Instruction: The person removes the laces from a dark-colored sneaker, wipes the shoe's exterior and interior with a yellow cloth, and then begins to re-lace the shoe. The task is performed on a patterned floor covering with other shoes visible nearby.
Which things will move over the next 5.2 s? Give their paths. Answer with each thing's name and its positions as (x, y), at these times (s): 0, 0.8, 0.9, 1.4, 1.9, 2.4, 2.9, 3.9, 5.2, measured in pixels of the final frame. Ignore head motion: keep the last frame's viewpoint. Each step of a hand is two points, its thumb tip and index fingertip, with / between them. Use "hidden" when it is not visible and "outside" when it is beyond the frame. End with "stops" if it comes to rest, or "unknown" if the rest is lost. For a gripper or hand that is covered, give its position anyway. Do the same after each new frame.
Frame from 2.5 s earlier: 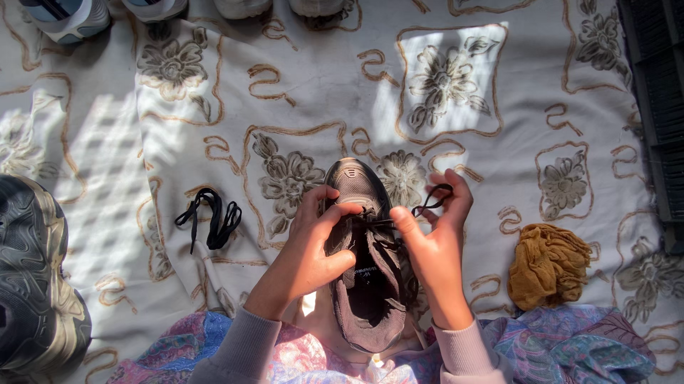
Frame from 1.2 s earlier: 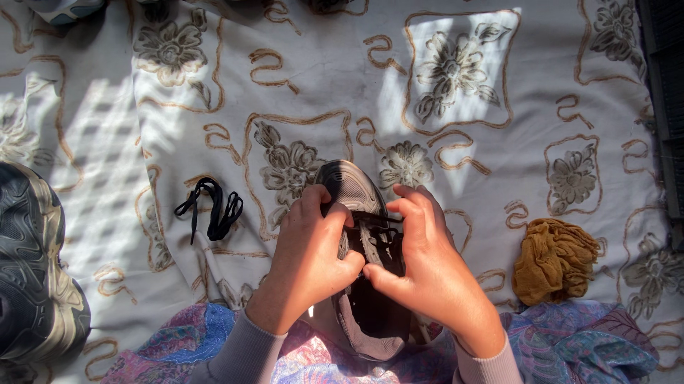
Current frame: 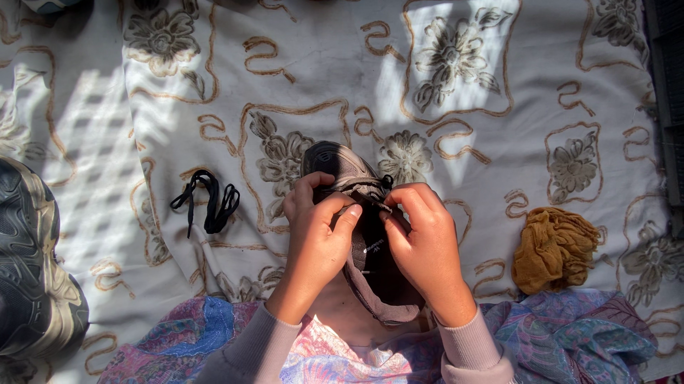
dark sneaker: (366, 235) (362, 231) (362, 231) (361, 232) (364, 224) (362, 228) (361, 226) (363, 227) (361, 221)
black shoelace: (371, 195) (371, 180) (370, 179) (367, 184) (359, 181) (363, 182) (349, 190) (356, 193) (333, 228)
left hand: (358, 210)/(354, 206) (333, 185)/(328, 195) (351, 198)/(325, 192) (354, 208)/(351, 205) (334, 207)/(333, 218) (353, 197)/(351, 189) (316, 180)/(326, 188) (356, 208)/(349, 201) (218, 186)/(304, 232)
right hand: (387, 216)/(390, 201) (388, 211)/(395, 200) (386, 215)/(391, 199) (382, 214)/(389, 200) (392, 200)/(402, 191) (385, 209)/(393, 198) (380, 210)/(393, 195) (380, 213)/(393, 199) (385, 205)/(396, 193)

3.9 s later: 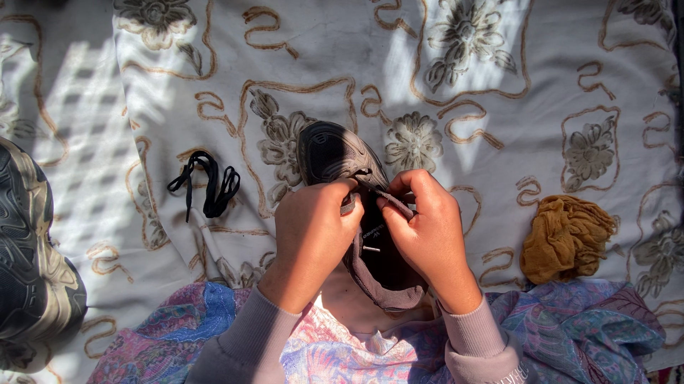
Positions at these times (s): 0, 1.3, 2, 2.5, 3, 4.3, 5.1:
black shoelace: (359, 181) (336, 216) (342, 173) (354, 170) (339, 171) (350, 157) (346, 170)
left hand: (359, 197)/(352, 189) (219, 171)/(306, 220) (329, 170)/(314, 158) (348, 180)/(345, 182) (305, 155)/(312, 172) (347, 187)/(345, 188) (345, 185)/(342, 164)
right hand: (383, 201)/(397, 188) (388, 194)/(400, 182) (388, 195)/(398, 181) (384, 193)/(394, 183) (385, 190)/(395, 181) (384, 188)/(394, 179) (384, 186)/(382, 167)

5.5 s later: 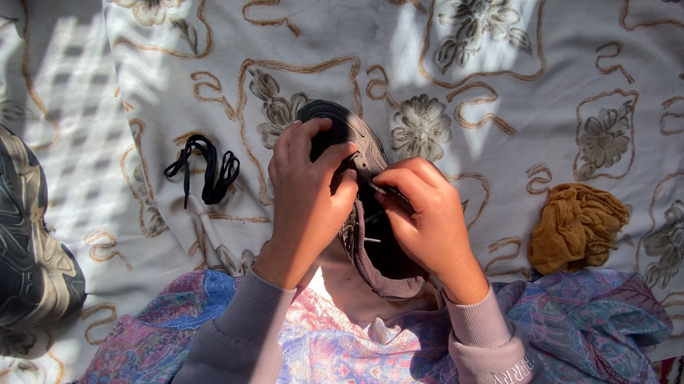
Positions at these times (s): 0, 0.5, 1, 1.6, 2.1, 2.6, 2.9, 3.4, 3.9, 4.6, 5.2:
dark sneaker: (363, 201) (356, 206) (358, 207) (368, 205) (373, 206) (375, 206) (375, 202) (375, 208) (377, 205) (384, 211) (384, 212)
black shoelace: (357, 162) (357, 162) (357, 162) (367, 160) (370, 161) (365, 159) (289, 151) (376, 171) (369, 162) (386, 168) (391, 165)
left hand: (350, 177)/(350, 149) (337, 168)/(336, 168) (337, 168)/(335, 163) (351, 188)/(356, 172) (362, 181)/(361, 171) (370, 175)/(366, 164) (371, 177)/(373, 164) (367, 183)/(363, 178) (372, 178)/(370, 171) (375, 193)/(370, 184) (380, 186)/(364, 182)
right hand: (382, 199)/(381, 180) (374, 222)/(366, 199) (368, 220)/(375, 179) (400, 173)/(387, 177) (400, 175)/(393, 165) (396, 180)/(399, 164) (403, 170)/(402, 156) (393, 178)/(399, 160) (389, 179)/(395, 167) (397, 177)/(418, 170) (396, 175)/(415, 168)

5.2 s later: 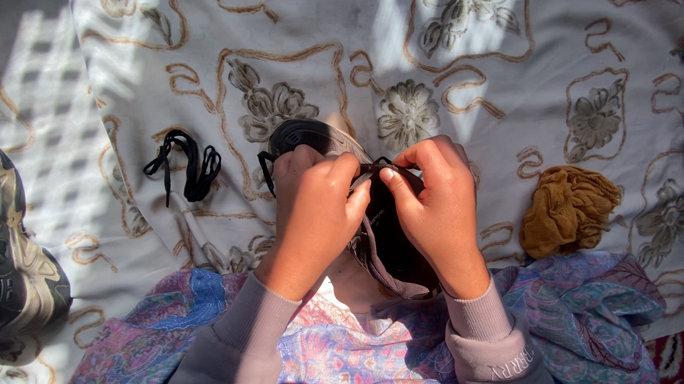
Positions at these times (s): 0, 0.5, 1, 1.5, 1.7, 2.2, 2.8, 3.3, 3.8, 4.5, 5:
dark sneaker: (374, 210) (369, 211) (371, 210) (363, 207) (363, 205) (372, 207) (363, 205) (362, 204) (364, 203) (367, 203) (362, 197)
black shoelace: (374, 165) (373, 164) (382, 162) (382, 158) (357, 170) (372, 165) (365, 161) (364, 164) (368, 164) (370, 173) (355, 169)
left hand: (369, 184)/(353, 180) (378, 183)/(350, 200) (373, 175)/(366, 179) (348, 158)/(360, 175) (298, 133)/(311, 158) (372, 182)/(356, 164) (347, 177)/(350, 186) (304, 125)/(316, 154) (355, 156)/(339, 146) (358, 186)/(356, 193) (320, 163)/(311, 179)

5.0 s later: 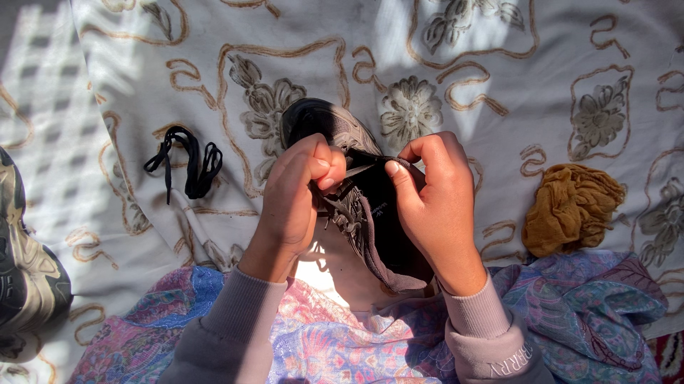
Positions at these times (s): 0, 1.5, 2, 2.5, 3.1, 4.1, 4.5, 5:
black shoelace: (355, 170) (347, 184) (366, 153) (360, 170) (335, 179) (349, 159) (376, 174) (433, 200)
left hand: (320, 163)/(310, 179) (308, 133)/(303, 166) (362, 170)/(353, 169) (353, 175)/(328, 189) (308, 134)/(295, 169) (308, 156)/(297, 122) (346, 176)/(341, 148) (340, 175)/(349, 153)
right hand: (391, 165)/(410, 158) (389, 163)/(404, 156) (389, 163)/(403, 156) (390, 162)/(406, 154) (398, 155)/(413, 150) (366, 192)/(359, 171) (391, 190)/(411, 185) (526, 202)/(506, 217)

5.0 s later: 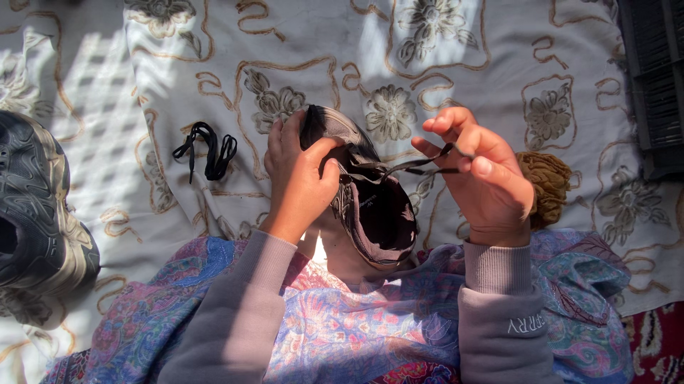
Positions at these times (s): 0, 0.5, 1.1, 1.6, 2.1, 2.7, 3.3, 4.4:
dark sneaker: (360, 188) (363, 193) (362, 216) (372, 214) (374, 210) stops
black shoelace: (408, 165) (390, 185) (359, 170) (368, 160) (369, 162) (371, 153) (383, 150) (368, 158)
left hand: (332, 162)/(340, 143) (341, 156)/(338, 152) (343, 164)/(350, 162) (377, 188)/(368, 154) (379, 187)/(369, 152) (374, 182)/(366, 151) (368, 169)/(364, 156) (368, 168)/(360, 151)
right hand: (482, 158)/(470, 178) (397, 159)/(393, 159) (362, 176)/(359, 152) (377, 160)/(379, 154) (380, 169)/(384, 156) (379, 153)/(382, 144) (395, 138)/(399, 133) (380, 178)/(372, 159)

